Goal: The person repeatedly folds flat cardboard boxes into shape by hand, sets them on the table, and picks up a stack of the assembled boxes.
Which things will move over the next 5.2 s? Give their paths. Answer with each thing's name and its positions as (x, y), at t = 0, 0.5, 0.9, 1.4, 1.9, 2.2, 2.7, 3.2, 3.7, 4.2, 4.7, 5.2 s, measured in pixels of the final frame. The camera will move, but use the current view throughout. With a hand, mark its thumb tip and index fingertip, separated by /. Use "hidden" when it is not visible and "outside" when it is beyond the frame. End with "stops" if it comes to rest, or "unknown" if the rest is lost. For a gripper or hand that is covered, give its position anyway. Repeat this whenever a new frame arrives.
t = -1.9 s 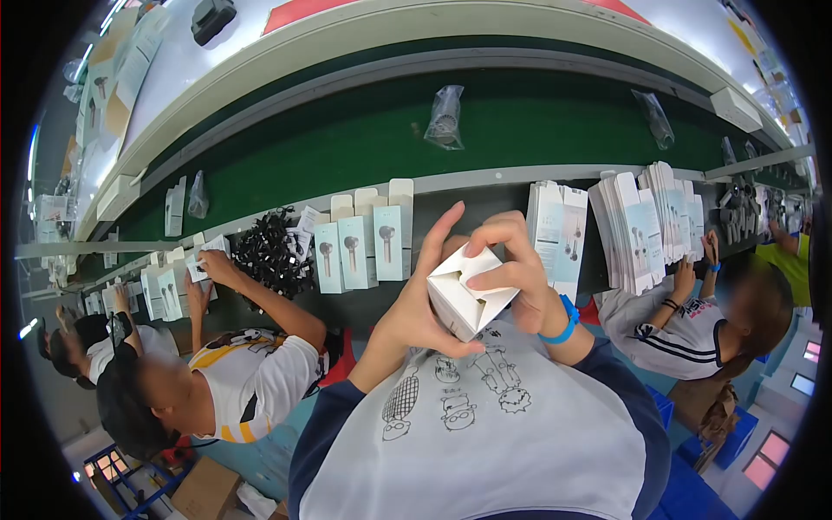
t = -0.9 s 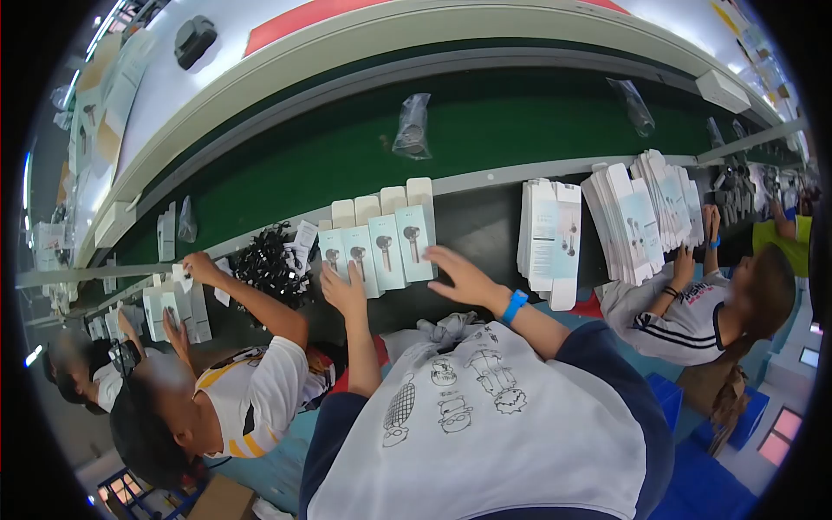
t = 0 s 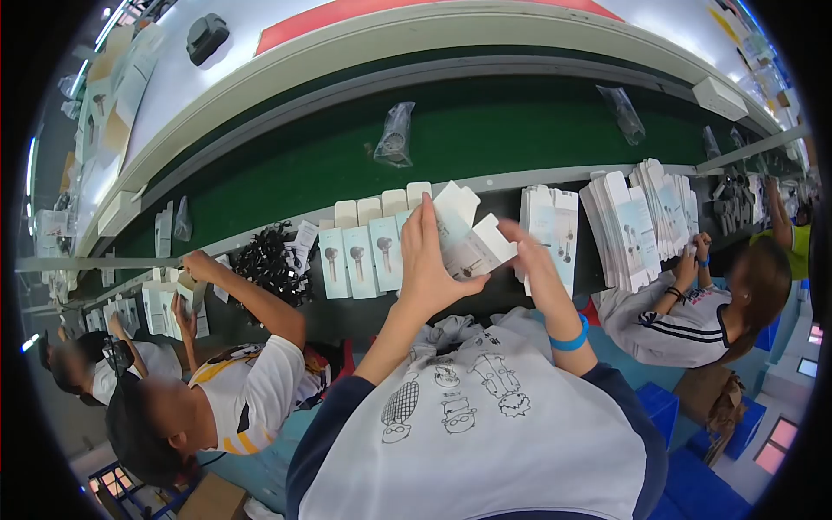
white and teal cardboard box: (465, 238) (427, 245) (434, 254) (455, 256) (454, 280) (455, 279) (451, 304) (443, 275) (446, 223) (443, 213) stops
white and teal cardboard box: hidden hidden hidden hidden hidden hidden hidden hidden (548, 247) (554, 240) (460, 232) (425, 228)
left hand: (482, 273)/(423, 194) (466, 260)/(397, 207) (452, 248)/(427, 223) (478, 277)/(445, 242) (481, 322)/(428, 247) (478, 313)/(437, 262) (472, 352)/(433, 221) (472, 320)/(402, 214) (336, 265)/(310, 265) (339, 267)/(319, 265) (485, 262)/(428, 207) (467, 257)/(394, 197)
right hand: (512, 249)/(495, 223) (465, 252)/(452, 236) (443, 300)/(469, 219) (476, 243)/(470, 191) (461, 268)/(466, 243) (471, 264)/(469, 238) (495, 354)/(463, 295) (447, 318)/(438, 237) (462, 266)/(457, 245) (567, 239)/(601, 236) (489, 270)/(492, 263) (468, 235)/(456, 208)

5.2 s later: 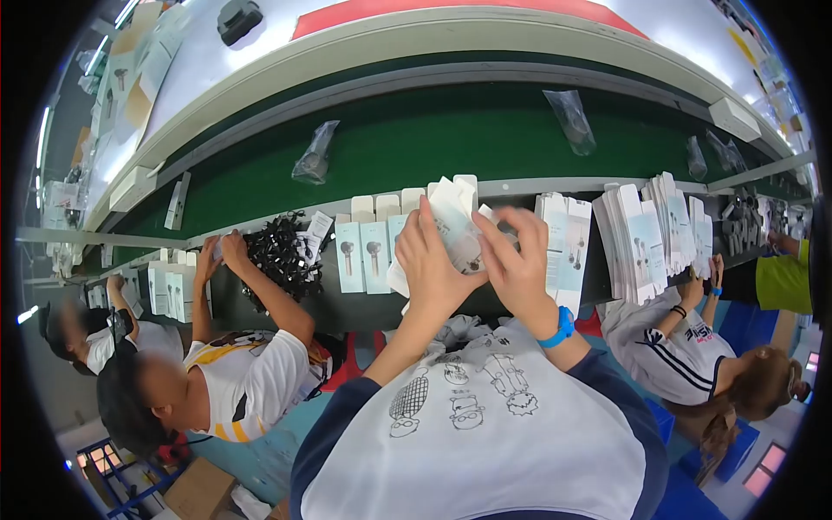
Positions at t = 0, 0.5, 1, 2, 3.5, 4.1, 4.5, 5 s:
white and teal cardboard box: (451, 231) (431, 230) (448, 233) (487, 246) (500, 247) (515, 240) (508, 211) (499, 216)
left hand: (485, 262)/(421, 198) (477, 258)/(397, 196) (476, 261)/(414, 195) (493, 282)/(459, 233) (499, 306)/(463, 230) (500, 294)/(469, 202) (354, 254)/(320, 252) (388, 251)/(359, 239)
right hand: (490, 241)/(482, 214) (449, 298)/(482, 217) (483, 235)/(471, 216) (503, 253)/(489, 201) (503, 244)/(494, 231) (501, 291)/(503, 222) (505, 249)/(504, 226) (577, 257)/(597, 251)

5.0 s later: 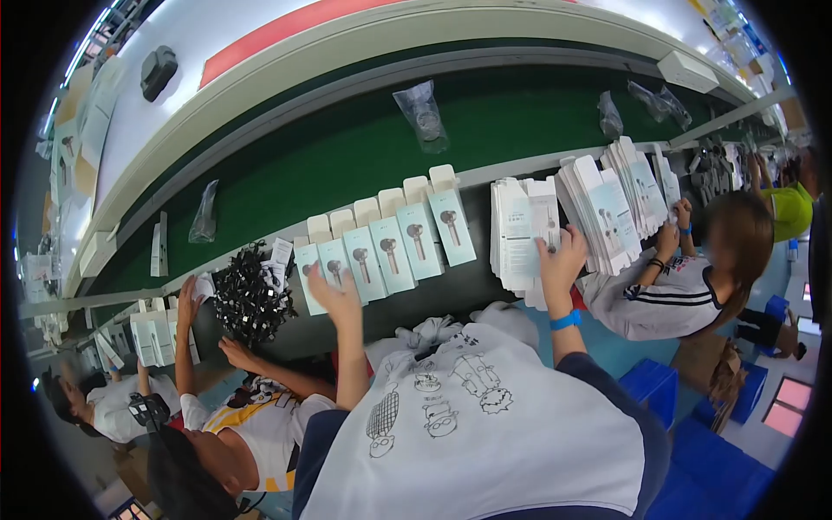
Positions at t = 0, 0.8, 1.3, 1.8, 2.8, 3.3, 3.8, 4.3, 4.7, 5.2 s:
white and teal cardboard box: (530, 237) (405, 252) (402, 258) (435, 282) (436, 282) (329, 261) (307, 283) (299, 282) stops
white and teal cardboard box: hidden hidden hidden hidden hidden (514, 241) (517, 237) (445, 252) (415, 247) (389, 262)
left hand: (346, 271)/(316, 264) (443, 274)/(378, 218) (443, 271)/(405, 230) (455, 293)/(424, 280) (448, 311)/(384, 235) (328, 276)/(321, 268) (303, 291)/(296, 287) (443, 270)/(383, 222) (449, 274)/(377, 217) (431, 272)/(380, 229)
right hand: (540, 241)/(560, 231) (448, 245)/(437, 232) (426, 315)/(436, 220) (466, 267)/(445, 200) (455, 316)/(438, 249) (370, 306)/(351, 295) (515, 234)/(536, 213) (485, 274)/(484, 271) (458, 240)/(450, 213) (411, 315)/(449, 226)

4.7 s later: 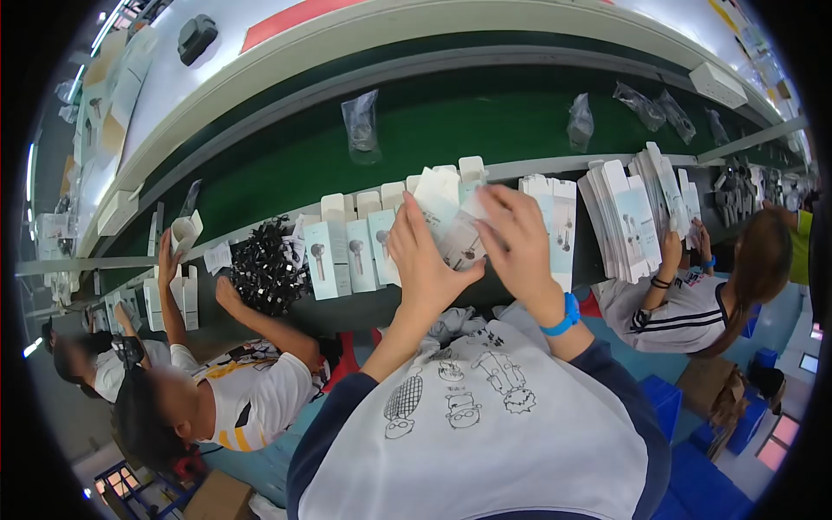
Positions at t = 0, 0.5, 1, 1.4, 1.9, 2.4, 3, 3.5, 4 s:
white and teal cardboard box: (445, 224) (417, 237) (450, 245) (432, 274) (419, 266) (352, 247) stops
white and teal cardboard box: hidden hidden hidden hidden hidden (540, 236) (552, 230) (440, 229) (412, 235)
left hand: (473, 260)/(407, 194) (456, 254)/(409, 208) (463, 268)/(422, 223) (457, 315)/(415, 247) (438, 306)/(377, 218) (325, 266)/(308, 265) (366, 241)/(335, 225) (465, 255)/(407, 192) (453, 250)/(379, 200)
right hand: (486, 223)/(481, 195) (432, 294)/(478, 208) (463, 229)/(465, 179) (446, 254)/(441, 241) (423, 305)/(406, 224) (375, 286)/(353, 271) (566, 233)/(576, 229) (484, 226)/(486, 192) (456, 225)/(450, 210)

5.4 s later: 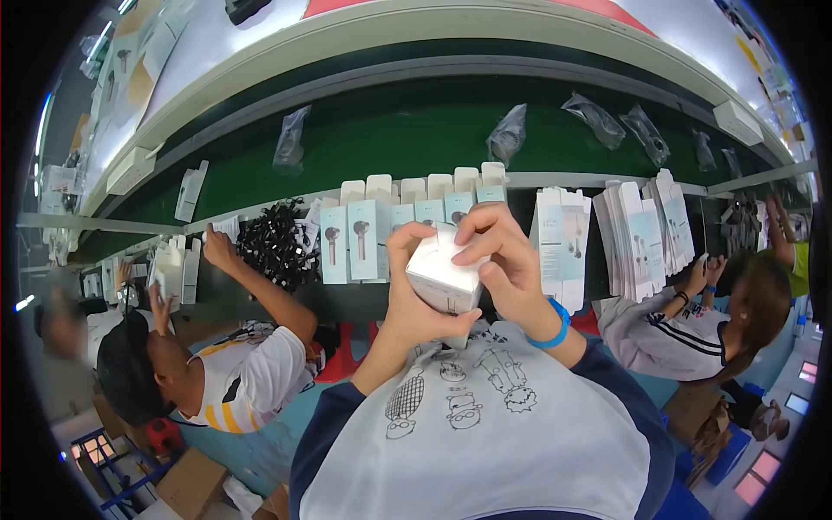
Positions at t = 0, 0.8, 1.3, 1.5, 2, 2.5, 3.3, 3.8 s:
white and teal cardboard box: (447, 270) (441, 281) (429, 263) (388, 256) (404, 256) (460, 318) (445, 238) (399, 234)
left hand: (477, 312)/(431, 234) (463, 326)/(407, 205) (463, 302)/(362, 198) (359, 252)/(309, 201) (369, 296)/(297, 153) (385, 455)/(264, 164) (453, 304)/(437, 257) (190, 367)/(160, 325)
right hand: (470, 269)/(465, 267) (474, 315)/(450, 283) (429, 339)/(410, 198) (483, 237)/(464, 204) (444, 294)/(422, 253) (507, 323)/(478, 296) (446, 227)/(435, 217) (554, 174)/(554, 124)

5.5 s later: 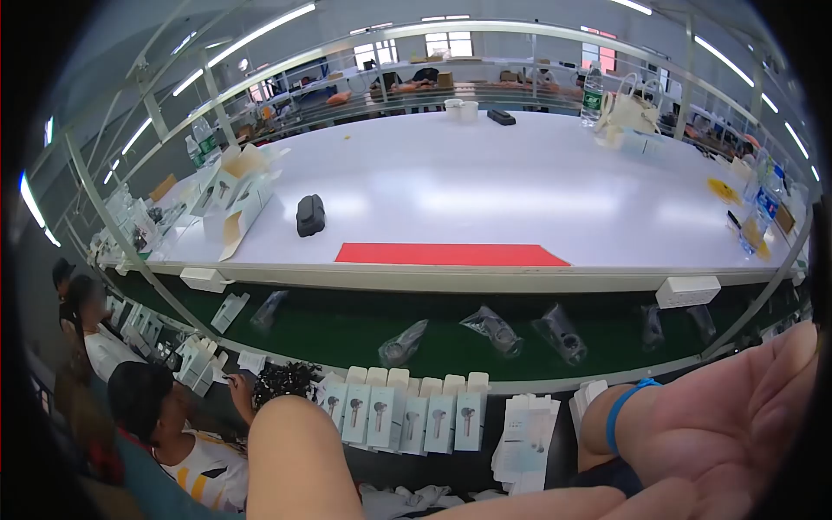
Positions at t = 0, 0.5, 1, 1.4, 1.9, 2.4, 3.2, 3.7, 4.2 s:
white and teal cardboard box: (528, 442) (528, 442) (533, 440) (484, 422) (432, 415) (423, 422) (419, 436) (427, 423) (412, 407)

